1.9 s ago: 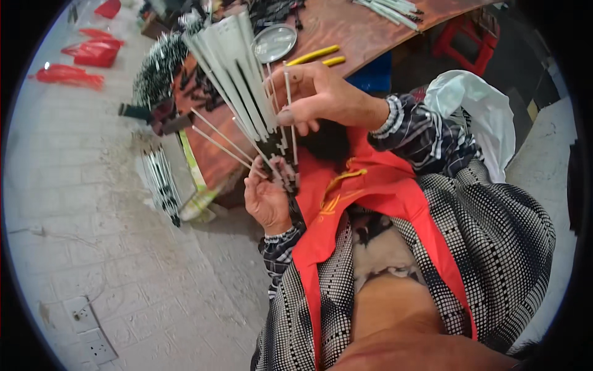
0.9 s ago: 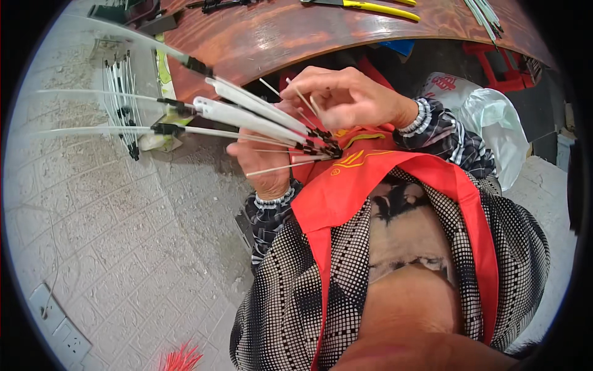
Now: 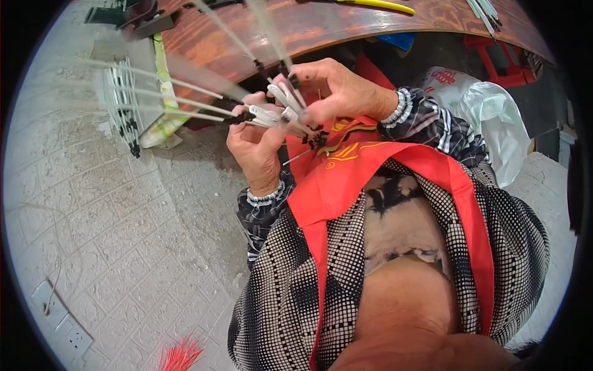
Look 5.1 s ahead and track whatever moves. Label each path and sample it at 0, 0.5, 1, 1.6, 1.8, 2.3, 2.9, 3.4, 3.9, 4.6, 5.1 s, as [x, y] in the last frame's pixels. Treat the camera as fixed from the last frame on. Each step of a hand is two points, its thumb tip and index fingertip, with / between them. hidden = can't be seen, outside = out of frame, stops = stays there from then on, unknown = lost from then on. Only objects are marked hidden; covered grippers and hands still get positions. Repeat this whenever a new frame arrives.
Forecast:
white umbrella rib frame: [273, 107] [291, 111] [288, 110] [295, 103] [277, 102] [281, 108] [278, 110] [264, 108] [260, 110] [269, 135] [274, 134]
left hand: [282, 122]/[256, 95] [301, 128]/[285, 113] [284, 139]/[280, 98] [285, 118]/[285, 95] [269, 111]/[276, 97] [284, 111]/[283, 99] [293, 112]/[291, 105] [261, 108]/[267, 105] [253, 112]/[262, 109] [263, 137]/[270, 127] [279, 137]/[274, 130]
right hand: [305, 124]/[272, 91] [313, 126]/[295, 110] [309, 129]/[302, 110] [304, 121]/[300, 111] [296, 115]/[291, 107] [292, 103]/[301, 94] [300, 102]/[309, 97] [321, 105]/[278, 94] [298, 126]/[278, 109] [296, 148]/[292, 135] [301, 148]/[298, 139]

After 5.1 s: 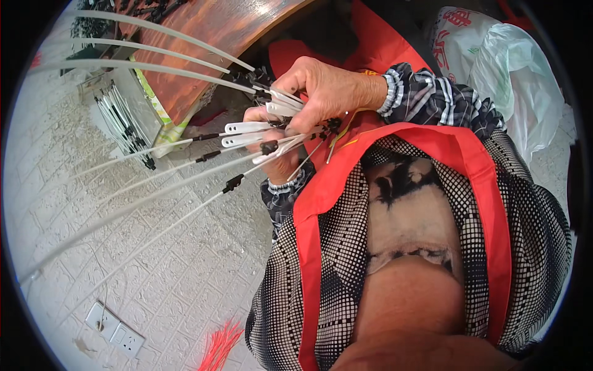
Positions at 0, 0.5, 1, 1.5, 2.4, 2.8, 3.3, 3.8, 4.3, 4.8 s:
white umbrella rib frame: [262, 125] [267, 127] [263, 118] [264, 105] [265, 99] [268, 104] [262, 114] [263, 132] [268, 130] [268, 129]
black plastic umbrella runner: hidden hidden hidden hidden hidden [180, 27] [166, 60] [267, 119] [266, 98] [270, 102]
left hand: [266, 128]/[267, 116] [265, 127]/[271, 115] [251, 110]/[262, 110] [272, 109]/[265, 101] [151, 29]/[156, 28] [174, 18]/[173, 24] [169, 56]/[159, 43] [263, 102]/[237, 87] [251, 100]/[258, 91] [246, 100]/[264, 91]
right hand: [293, 136]/[290, 124] [301, 136]/[297, 124] [290, 115]/[291, 105] [292, 109]/[291, 102] [288, 99]/[287, 92] [290, 104]/[287, 97] [284, 112]/[280, 105] [285, 132]/[282, 122] [290, 136]/[291, 122] [293, 133]/[293, 119]

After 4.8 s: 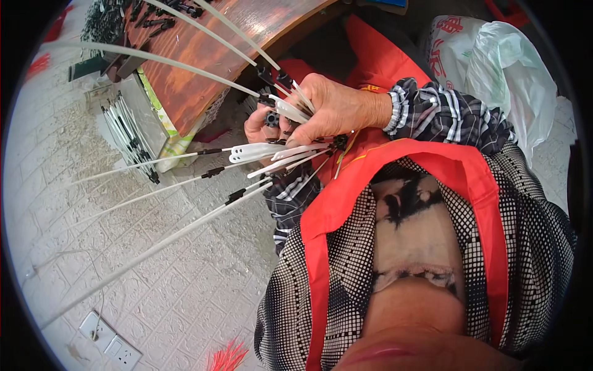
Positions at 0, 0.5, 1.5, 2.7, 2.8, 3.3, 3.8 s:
black plastic umbrella runner: [271, 120] [271, 131] [271, 135] [275, 127] stops
left hand: [248, 118]/[266, 109] [281, 134]/[272, 118] [285, 128]/[279, 115] [231, 153]/[257, 126] [237, 156]/[257, 129] [255, 167]/[257, 129] [276, 136]/[264, 123]

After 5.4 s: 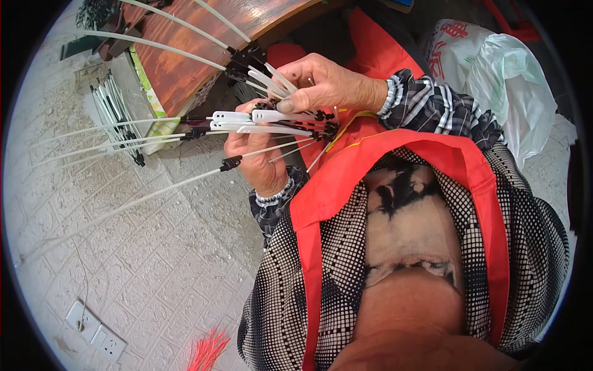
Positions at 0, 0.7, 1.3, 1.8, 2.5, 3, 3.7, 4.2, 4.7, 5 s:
white umbrella rib frame: [252, 116] [248, 126] [248, 129] [251, 132] [250, 127] [251, 131] [247, 124] [245, 127] [250, 142] [251, 142]
black plastic umbrella runner: [266, 109] [260, 119] [263, 122] [267, 126] [265, 118] [265, 127] hidden hidden [261, 137] [261, 138]
left hand: [265, 122]/[254, 105] [263, 132]/[253, 115] [265, 134]/[255, 117] [273, 139]/[260, 115] [268, 134]/[259, 114] [268, 141]/[254, 120] [264, 128]/[253, 116] [260, 130]/[246, 118] [261, 147]/[249, 129] [259, 150]/[245, 130]
right hand: [287, 111]/[277, 106] [282, 125]/[281, 115] [285, 126]/[282, 111] [288, 131]/[286, 117] [291, 121]/[287, 113] [293, 128]/[286, 119] [280, 126]/[277, 113] [281, 125]/[276, 114] [289, 131]/[282, 128] [287, 133]/[284, 129]

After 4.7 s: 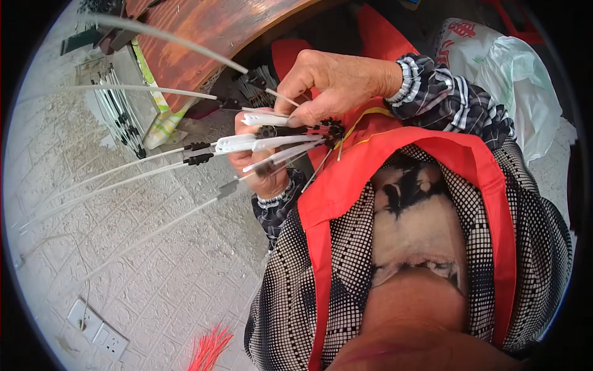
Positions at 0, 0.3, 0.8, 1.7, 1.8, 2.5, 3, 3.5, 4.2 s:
white umbrella rib frame: [258, 137] [258, 137] [253, 136] [270, 118] [277, 118] [279, 124] [275, 127] [271, 132] [266, 133]
black plastic umbrella runner: [269, 133] [269, 133] [266, 128] [283, 117] [288, 116] [290, 123] [285, 125] [281, 128] [276, 128]
left hand: [269, 143]/[256, 124] [267, 146]/[252, 125] [272, 135]/[255, 120] [255, 146]/[245, 86] [246, 156]/[242, 83] [289, 145]/[264, 96] [277, 137]/[261, 106] [278, 140]/[262, 112] [275, 137]/[261, 112]
right hand: [299, 127]/[291, 123] [296, 129]/[294, 125] [294, 133]/[298, 120] [302, 126]/[297, 102] [304, 130]/[297, 101] [302, 145]/[286, 116] [304, 138]/[292, 112] [299, 143]/[294, 117] [292, 141]/[282, 117]

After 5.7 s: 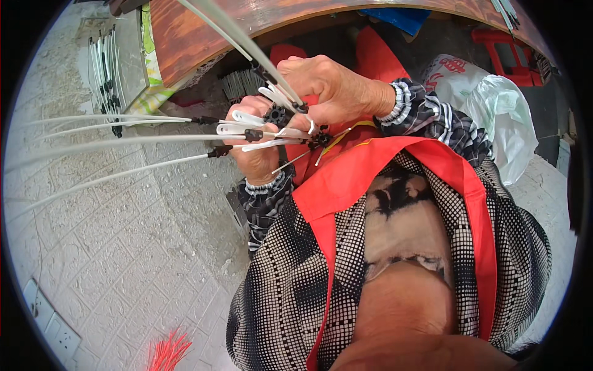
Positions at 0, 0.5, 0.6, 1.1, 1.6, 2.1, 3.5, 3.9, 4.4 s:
left hand: [275, 126]/[250, 115] [274, 123]/[256, 104] [274, 126]/[258, 106] [273, 129]/[254, 106] [274, 126]/[255, 104] [271, 123]/[257, 104] [267, 127]/[259, 104] [266, 132]/[257, 111] [273, 137]/[263, 118]
right hand: [293, 123]/[292, 109] [297, 116]/[300, 101] [297, 116]/[299, 101] [296, 117]/[295, 104] [298, 113]/[303, 97] [298, 115]/[302, 100] [298, 122]/[298, 102] [296, 128]/[300, 106] [297, 127]/[298, 108]

